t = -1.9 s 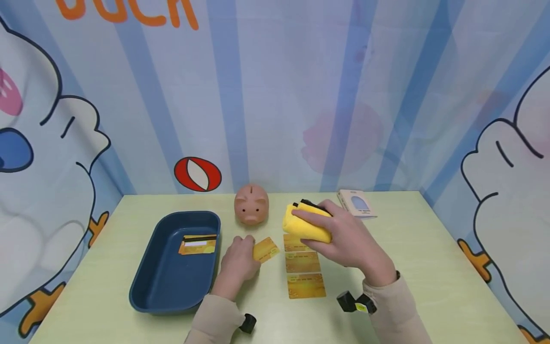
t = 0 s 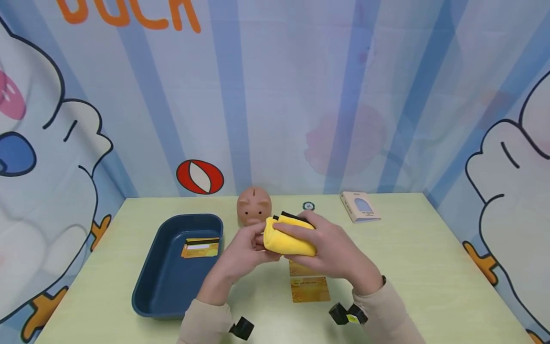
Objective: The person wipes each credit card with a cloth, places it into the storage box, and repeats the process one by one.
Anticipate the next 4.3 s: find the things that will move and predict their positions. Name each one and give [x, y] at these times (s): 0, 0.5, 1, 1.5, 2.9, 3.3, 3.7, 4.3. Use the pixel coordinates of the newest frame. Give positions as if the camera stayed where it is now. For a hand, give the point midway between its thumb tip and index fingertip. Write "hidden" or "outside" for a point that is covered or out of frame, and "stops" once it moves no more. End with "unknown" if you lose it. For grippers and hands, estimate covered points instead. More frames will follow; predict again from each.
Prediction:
yellow cloth with black trim: [290, 235] [286, 234] [293, 227] [307, 223] [318, 217] [317, 219] [299, 227] [283, 235]
left hand: [280, 234] [276, 226] [267, 217] [260, 214] [265, 222] [269, 220] [270, 219] [278, 226]
right hand: [280, 237] [277, 238] [283, 229] [296, 224] [304, 219] [303, 220] [288, 228] [272, 238]

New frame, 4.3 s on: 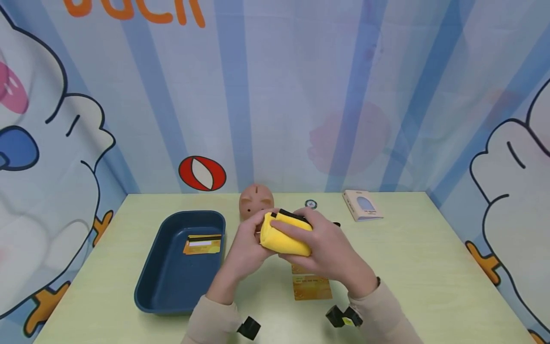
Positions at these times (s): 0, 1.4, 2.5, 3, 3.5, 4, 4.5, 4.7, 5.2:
yellow cloth with black trim: [286, 233] [298, 227] [320, 218] [321, 218] [321, 218] [321, 219] [321, 219] [321, 219] [325, 217]
gold credit card: hidden [270, 224] [248, 229] [191, 232] [196, 261] [198, 264] [198, 267] stops
left hand: [281, 223] [271, 218] [246, 220] [194, 225] [197, 248] [199, 248] [197, 249] [197, 246] [248, 229]
right hand: [275, 235] [286, 229] [305, 219] [306, 219] stops

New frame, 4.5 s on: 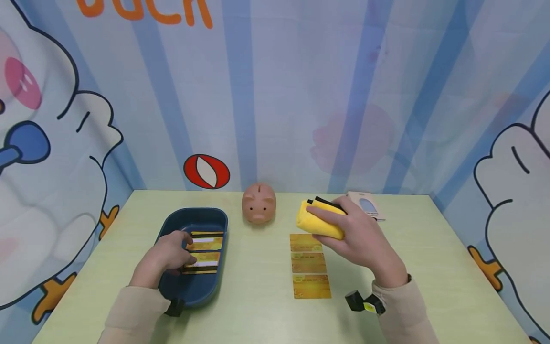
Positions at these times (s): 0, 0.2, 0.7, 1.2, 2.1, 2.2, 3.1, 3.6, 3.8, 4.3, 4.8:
gold credit card: [311, 286] [311, 286] [311, 286] [311, 286] [311, 286] [311, 286] [312, 292] [312, 293] [311, 294] [307, 298] [306, 276]
left hand: [200, 245] [199, 242] [250, 227] [295, 246] [303, 278] [302, 279] [302, 280] [301, 283] [300, 283] [298, 285] [299, 260]

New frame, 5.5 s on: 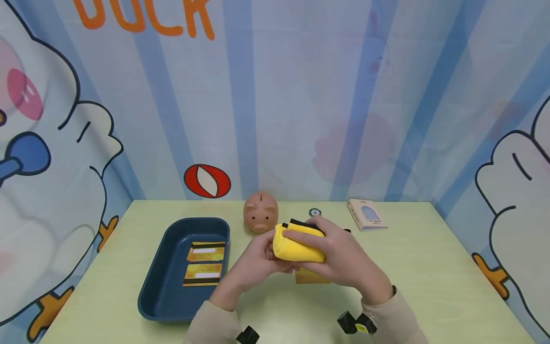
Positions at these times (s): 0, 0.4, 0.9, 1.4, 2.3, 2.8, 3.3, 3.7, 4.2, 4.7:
yellow cloth with black trim: [300, 242] [292, 244] [294, 238] [310, 230] [330, 217] [330, 217] [331, 218] [329, 218] [325, 221] [295, 239]
left hand: [293, 242] [289, 241] [283, 230] [273, 222] [273, 223] [273, 224] [274, 224] [274, 225] [275, 221] [288, 232]
right hand: [288, 245] [279, 247] [283, 238] [296, 230] [314, 217] [316, 216] [316, 217] [315, 218] [309, 221] [282, 239]

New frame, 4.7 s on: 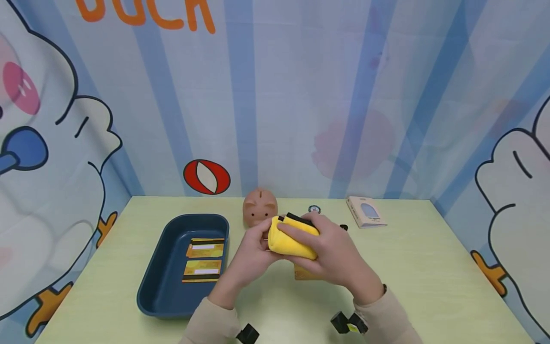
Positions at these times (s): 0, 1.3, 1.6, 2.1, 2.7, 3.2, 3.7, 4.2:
yellow cloth with black trim: [294, 236] [298, 231] [301, 230] [312, 223] [318, 216] [313, 219] [321, 217] [323, 217]
gold credit card: hidden [282, 230] [279, 228] [277, 226] [276, 224] [272, 222] [261, 220] [215, 224]
left hand: [288, 229] [280, 222] [277, 220] [273, 216] [269, 214] [267, 214] [257, 214] [218, 214]
right hand: [281, 236] [286, 231] [290, 229] [299, 222] [305, 215] [299, 219] [307, 216] [309, 216]

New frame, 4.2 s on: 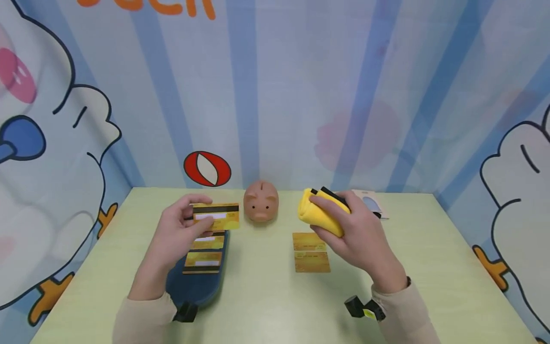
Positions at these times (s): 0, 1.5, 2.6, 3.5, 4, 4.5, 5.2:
gold credit card: [216, 217] [202, 260] stops
left hand: [218, 207] [203, 244] [209, 242] [259, 230] [299, 254] [301, 256] [299, 264]

